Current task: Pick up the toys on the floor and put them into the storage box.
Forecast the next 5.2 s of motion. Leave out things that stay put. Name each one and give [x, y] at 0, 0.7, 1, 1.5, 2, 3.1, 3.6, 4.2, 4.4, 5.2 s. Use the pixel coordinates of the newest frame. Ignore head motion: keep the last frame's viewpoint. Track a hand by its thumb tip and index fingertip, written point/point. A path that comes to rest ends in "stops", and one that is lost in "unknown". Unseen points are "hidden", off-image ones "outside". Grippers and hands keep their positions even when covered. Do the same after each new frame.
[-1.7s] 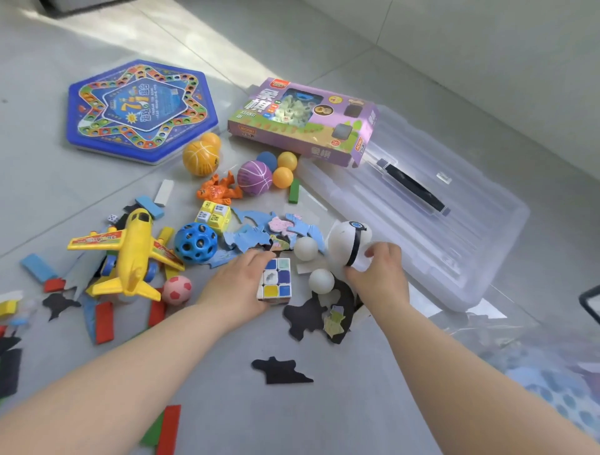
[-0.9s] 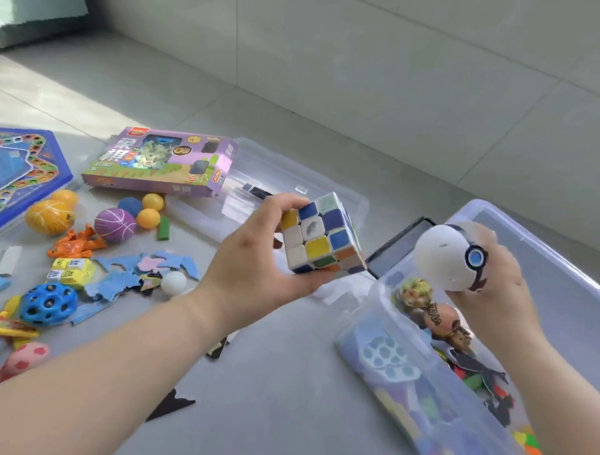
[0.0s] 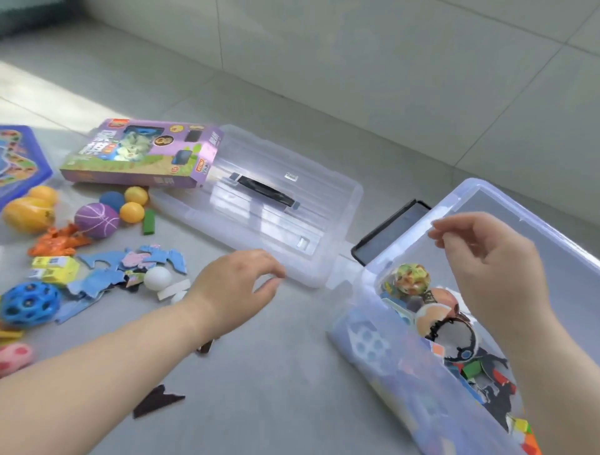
white ping-pong ball: [157, 279] [157, 279] [157, 279] [146, 282] [132, 285] hidden hidden hidden hidden hidden
pair of white ping-pong balls: [179, 303] [179, 303] [179, 303] [172, 320] [197, 301] hidden hidden hidden hidden hidden
bunch of puzzle pieces with white block: [202, 317] [202, 317] [202, 317] [202, 317] [202, 317] [202, 317] [202, 317] [197, 320] [195, 321] [184, 331]
left hand: [282, 277]/[283, 280] [135, 443]/[148, 376] [142, 357]/[146, 313] [160, 279]/[166, 257] [145, 297]/[126, 261] [289, 293]/[294, 273] [123, 389]/[122, 330] outside/[145, 417] outside/[146, 406] [133, 342]/[125, 353]
right hand: [433, 230]/[425, 231] [217, 283]/[209, 268] [187, 282]/[186, 266] [164, 320]/[164, 301] [167, 320]/[164, 274] [460, 296]/[472, 259] [229, 324]/[205, 293] [207, 335]/[217, 303] [207, 337]/[219, 305] [192, 327]/[183, 303]

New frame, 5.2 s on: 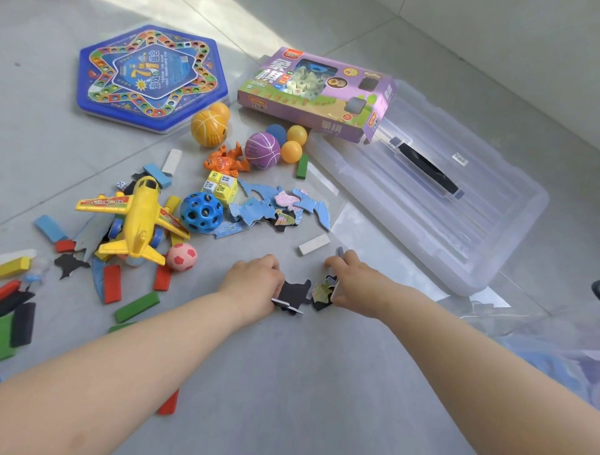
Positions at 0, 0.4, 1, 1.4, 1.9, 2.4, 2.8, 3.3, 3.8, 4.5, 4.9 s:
black-backed puzzle pieces: [292, 296] [291, 299] [279, 284] [516, 264] hidden hidden hidden hidden hidden hidden hidden
bunch of puzzle pieces with white block: [325, 291] [327, 295] [373, 272] outside hidden hidden hidden hidden hidden hidden hidden
green blocks with black puzzle piece: [135, 311] [135, 311] [135, 311] [135, 311] [135, 311] [135, 311] [135, 311] [135, 311] [137, 325] [101, 321] [150, 333]
blue puzzle piece with white and red blocks: [321, 213] [321, 213] [321, 213] [321, 213] [321, 213] [321, 213] [321, 213] [311, 206] [308, 232] [310, 244] [281, 268]
left hand: [278, 282]/[278, 291] [271, 289]/[273, 297] [271, 289]/[259, 296] [543, 273]/[553, 275] outside [398, 307]/[376, 301] [192, 341]/[193, 285] [152, 334]/[133, 281] [142, 324]/[132, 289] [107, 325]/[118, 305] [161, 335]/[149, 314]
right hand: [334, 290]/[325, 262] [338, 290]/[330, 272] [362, 279]/[370, 249] outside outside outside [369, 242]/[367, 213] [299, 210]/[305, 196] [289, 233]/[302, 222] [294, 248]/[296, 247] [263, 275]/[286, 266]

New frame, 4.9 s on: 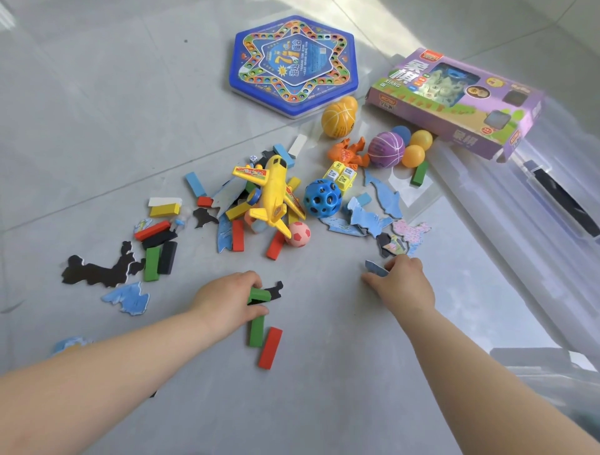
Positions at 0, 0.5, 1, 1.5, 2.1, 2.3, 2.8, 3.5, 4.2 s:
green blocks with black puzzle piece: [260, 295] [273, 299] [232, 307] [235, 359] [277, 358] [302, 370] outside hidden hidden
blue puzzle piece with white and red blocks: [377, 268] [381, 281] [300, 348] [275, 346] [383, 327] [479, 307] outside hidden hidden
left hand: [270, 300]/[260, 278] [276, 294]/[262, 280] [234, 306]/[233, 300] [235, 378]/[248, 361] [275, 343]/[303, 328] [301, 350]/[305, 338] outside outside [419, 339]/[447, 350]
right hand: [365, 271]/[386, 268] [379, 279]/[389, 278] [299, 349]/[299, 337] [311, 392]/[296, 367] [378, 329]/[388, 325] [469, 323]/[498, 330] outside outside outside

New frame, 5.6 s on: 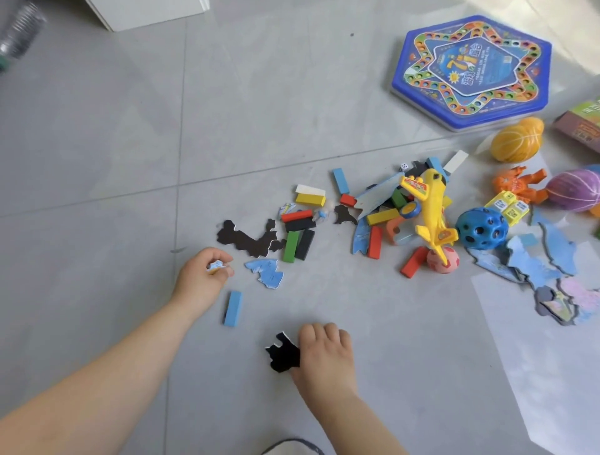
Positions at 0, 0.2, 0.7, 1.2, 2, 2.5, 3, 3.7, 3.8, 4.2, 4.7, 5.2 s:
large black and blue puzzle piece: [283, 353] [320, 327] [361, 319] [404, 316] [445, 243] [438, 232] outside hidden hidden hidden hidden hidden
small puzzle piece with blue and yellow blocks: [217, 265] [216, 281] [239, 305] [268, 216] [315, 204] [298, 202] [386, 182] hidden hidden outside outside hidden
yellow toy airplane: [432, 211] [432, 211] [432, 211] [432, 211] [430, 209] [424, 198] [584, 235] hidden hidden hidden hidden hidden
left hand: [224, 268]/[234, 263] [210, 283]/[228, 285] [244, 312]/[236, 292] [273, 218]/[282, 215] [317, 207]/[305, 194] [305, 206]/[294, 207] [430, 195]/[437, 187] unknown
right hand: [296, 424]/[301, 381] [315, 332]/[319, 328] [356, 327]/[351, 321] [400, 318]/[393, 311] [418, 229]/[456, 216] [441, 238]/[448, 215] outside unknown

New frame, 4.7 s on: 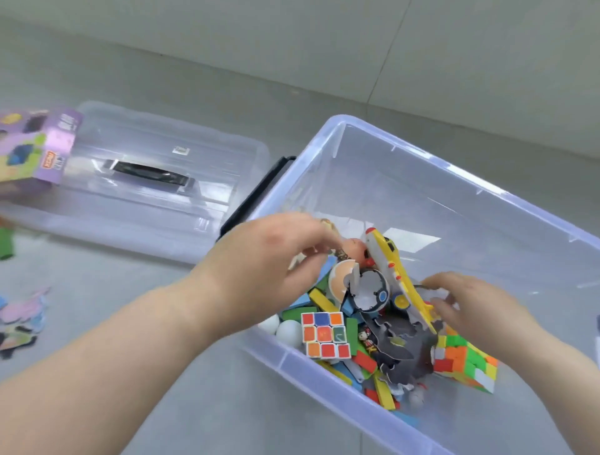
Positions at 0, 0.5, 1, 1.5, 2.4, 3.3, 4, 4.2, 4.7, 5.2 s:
blue ball with holes: outside outside outside outside outside outside [439, 268] [414, 302] [397, 346] hidden
small purple basketball: outside outside outside outside outside outside [434, 193] [405, 257] [369, 256] [369, 256]
yellow cube toy: outside outside outside outside outside outside [316, 195] [328, 262] [288, 286] [288, 286]
left hand: [329, 250]/[343, 247] outside outside outside outside outside [305, 240]/[310, 161] [347, 272]/[364, 221] [279, 249]/[283, 250] outside
right hand: [424, 282]/[409, 271] [99, 272]/[30, 289] outside outside outside outside [381, 264]/[384, 178] [391, 329]/[386, 266] [368, 312]/[364, 293] [96, 178]/[130, 183]

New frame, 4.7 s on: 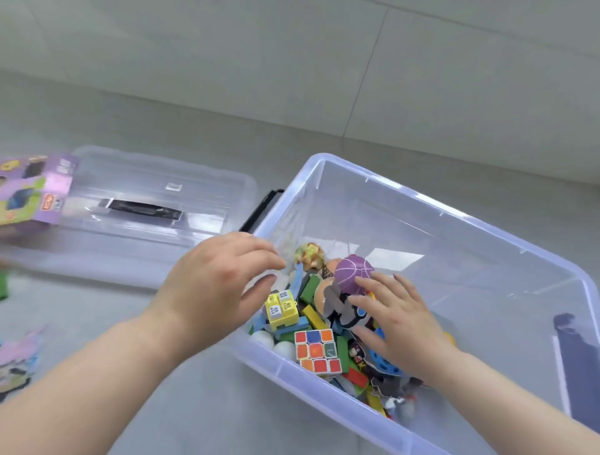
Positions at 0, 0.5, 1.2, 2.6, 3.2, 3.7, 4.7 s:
small blue ball: outside outside outside outside [84, 282] [95, 350] [348, 335]
orange ping-pong ball: outside outside outside outside outside [111, 436] [331, 263]
yellow-orange ping-pong ball: outside outside outside outside [32, 318] [121, 360] [364, 356]
left hand: [272, 271]/[275, 273] outside outside outside [19, 364]/[34, 346] outside/[87, 453] [337, 299]/[334, 253]
right hand: [354, 325]/[350, 308] [117, 221]/[141, 223] outside outside [73, 291]/[72, 271] [78, 363]/[78, 332] [347, 326]/[351, 300]

